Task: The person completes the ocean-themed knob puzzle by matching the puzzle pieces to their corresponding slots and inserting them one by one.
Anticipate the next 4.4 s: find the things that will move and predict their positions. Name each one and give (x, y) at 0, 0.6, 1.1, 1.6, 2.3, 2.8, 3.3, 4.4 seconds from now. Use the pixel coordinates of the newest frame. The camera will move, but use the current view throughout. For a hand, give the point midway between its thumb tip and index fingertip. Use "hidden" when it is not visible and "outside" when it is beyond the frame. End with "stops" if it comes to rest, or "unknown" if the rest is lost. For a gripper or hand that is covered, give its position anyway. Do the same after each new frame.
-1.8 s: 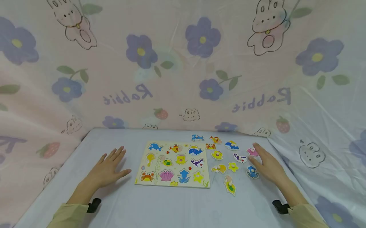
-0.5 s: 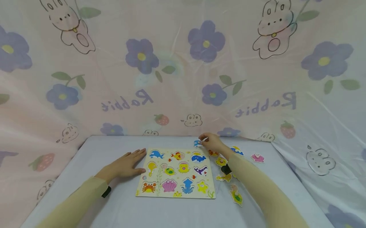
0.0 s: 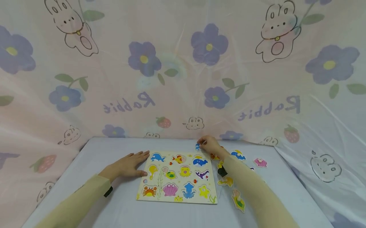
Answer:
light blue dolphin puzzle piece: (199, 147) (199, 147) (199, 146) (184, 146) (159, 155) (156, 157) stops
right hand: (201, 145) (201, 146) (201, 146) (187, 146) (161, 154) (156, 157) (156, 157) (159, 154)

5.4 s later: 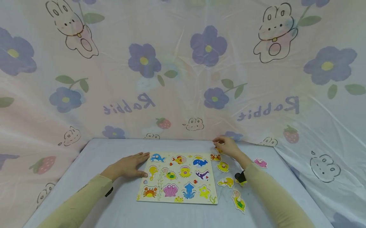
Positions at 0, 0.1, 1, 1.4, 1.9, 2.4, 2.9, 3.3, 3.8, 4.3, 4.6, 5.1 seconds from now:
red and yellow fish puzzle piece: (220, 149) (220, 149) (220, 149) (219, 150) (209, 148) (191, 150) (180, 157) stops
right hand: (216, 143) (219, 144) (222, 150) (222, 150) (210, 148) (193, 149) (182, 156) (179, 159) (179, 160) (180, 158) (187, 152) (209, 147)

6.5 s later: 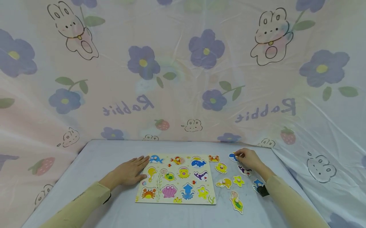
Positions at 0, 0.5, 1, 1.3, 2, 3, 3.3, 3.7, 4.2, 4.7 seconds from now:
dark blue whale puzzle piece: (234, 156) (235, 157) (235, 156) (233, 156) (220, 153) (198, 161) stops
right hand: (238, 158) (238, 158) (238, 158) (236, 156) (223, 154) (201, 161) (198, 162) stops

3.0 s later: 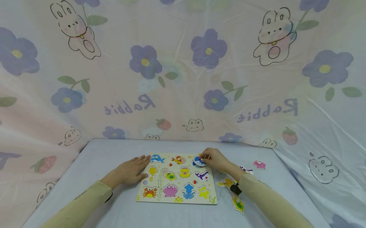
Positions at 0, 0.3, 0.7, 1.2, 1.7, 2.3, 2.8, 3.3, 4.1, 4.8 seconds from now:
yellow seahorse puzzle piece: (226, 183) (226, 183) (226, 183) (226, 183) (226, 183) (226, 183) (226, 183) (226, 183) (224, 184) (219, 177)
right hand: (202, 161) (199, 162) (198, 163) (199, 163) (199, 163) (208, 154) (226, 159) (227, 178) (225, 185) (219, 176)

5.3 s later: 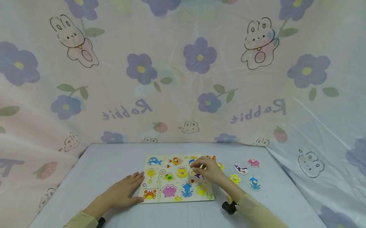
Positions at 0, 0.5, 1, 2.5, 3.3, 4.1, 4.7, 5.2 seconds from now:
yellow seahorse puzzle piece: (194, 172) (176, 171) (163, 171) (150, 177) (150, 177) stops
right hand: (193, 170) (174, 169) (162, 169) (149, 176) (150, 176) (165, 165) (208, 163) (234, 176)

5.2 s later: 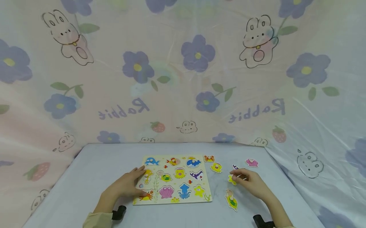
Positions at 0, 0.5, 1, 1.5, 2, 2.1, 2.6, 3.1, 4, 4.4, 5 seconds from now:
green turtle puzzle piece: (231, 200) (231, 200) (232, 202) (232, 202) (229, 193) (228, 192) (210, 182) (193, 176) (166, 176) stops
right hand: (233, 177) (231, 195) (232, 201) (231, 201) (228, 193) (227, 191) (211, 183) (192, 177) (167, 178) (164, 178) (163, 178)

